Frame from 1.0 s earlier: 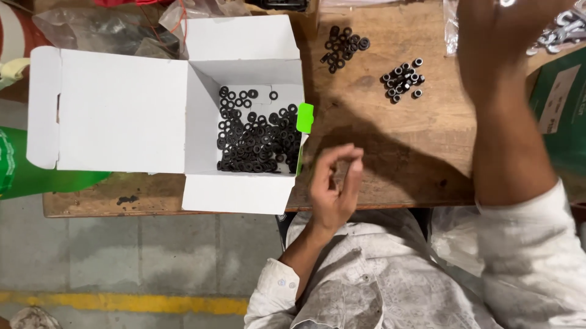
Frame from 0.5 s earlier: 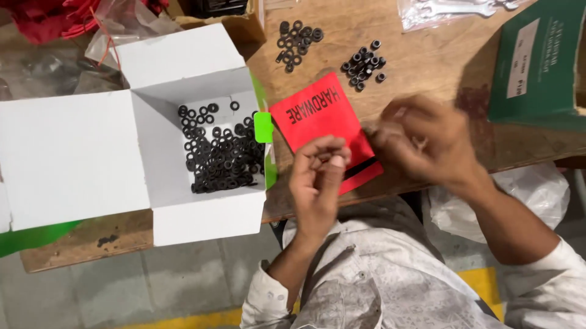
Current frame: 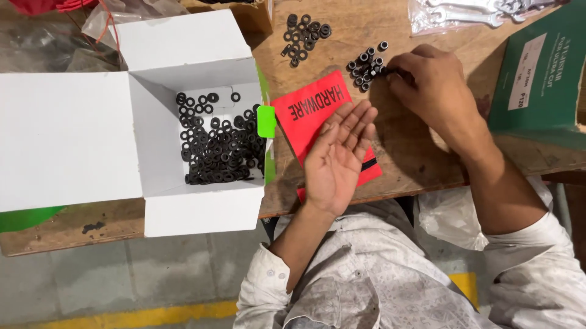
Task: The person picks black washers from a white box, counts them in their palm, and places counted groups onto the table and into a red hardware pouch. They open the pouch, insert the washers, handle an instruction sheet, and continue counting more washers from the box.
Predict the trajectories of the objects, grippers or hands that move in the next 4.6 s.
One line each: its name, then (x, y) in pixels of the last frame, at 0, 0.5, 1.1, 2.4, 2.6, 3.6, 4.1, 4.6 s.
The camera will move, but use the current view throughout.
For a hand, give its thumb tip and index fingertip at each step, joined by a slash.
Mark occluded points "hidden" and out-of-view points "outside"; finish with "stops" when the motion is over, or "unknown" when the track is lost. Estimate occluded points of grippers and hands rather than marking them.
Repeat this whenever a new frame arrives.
left hand: (331, 126)/(351, 106) (327, 120)/(350, 103) (314, 127)/(348, 105) (309, 130)/(345, 105) (309, 131)/(345, 106) (305, 129)/(344, 104) stops
right hand: (394, 79)/(391, 64) (372, 113)/(365, 92) (387, 83)/(387, 67) (369, 81)/(369, 65) (373, 85)/(371, 70) (366, 116)/(362, 104) (362, 83)/(357, 55) (384, 78)/(378, 66)

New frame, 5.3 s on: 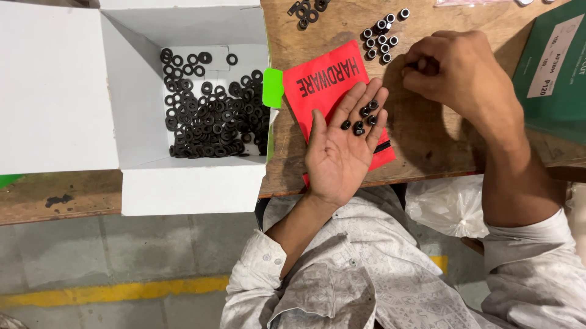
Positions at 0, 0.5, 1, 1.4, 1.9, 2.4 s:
handful of black nuts: (362, 119) (360, 119) (357, 122) (359, 111) (394, 104) (437, 113)
left hand: (314, 108)/(364, 82) (312, 106)/(361, 85) (314, 111)/(354, 104) (314, 106)/(361, 79) (362, 109)/(412, 84) (358, 142)/(354, 118)
right hand: (412, 74)/(414, 56) (370, 102)/(370, 84) (366, 121)/(354, 106) (413, 98)/(414, 88) (416, 85)/(380, 72) (470, 90)/(427, 87)

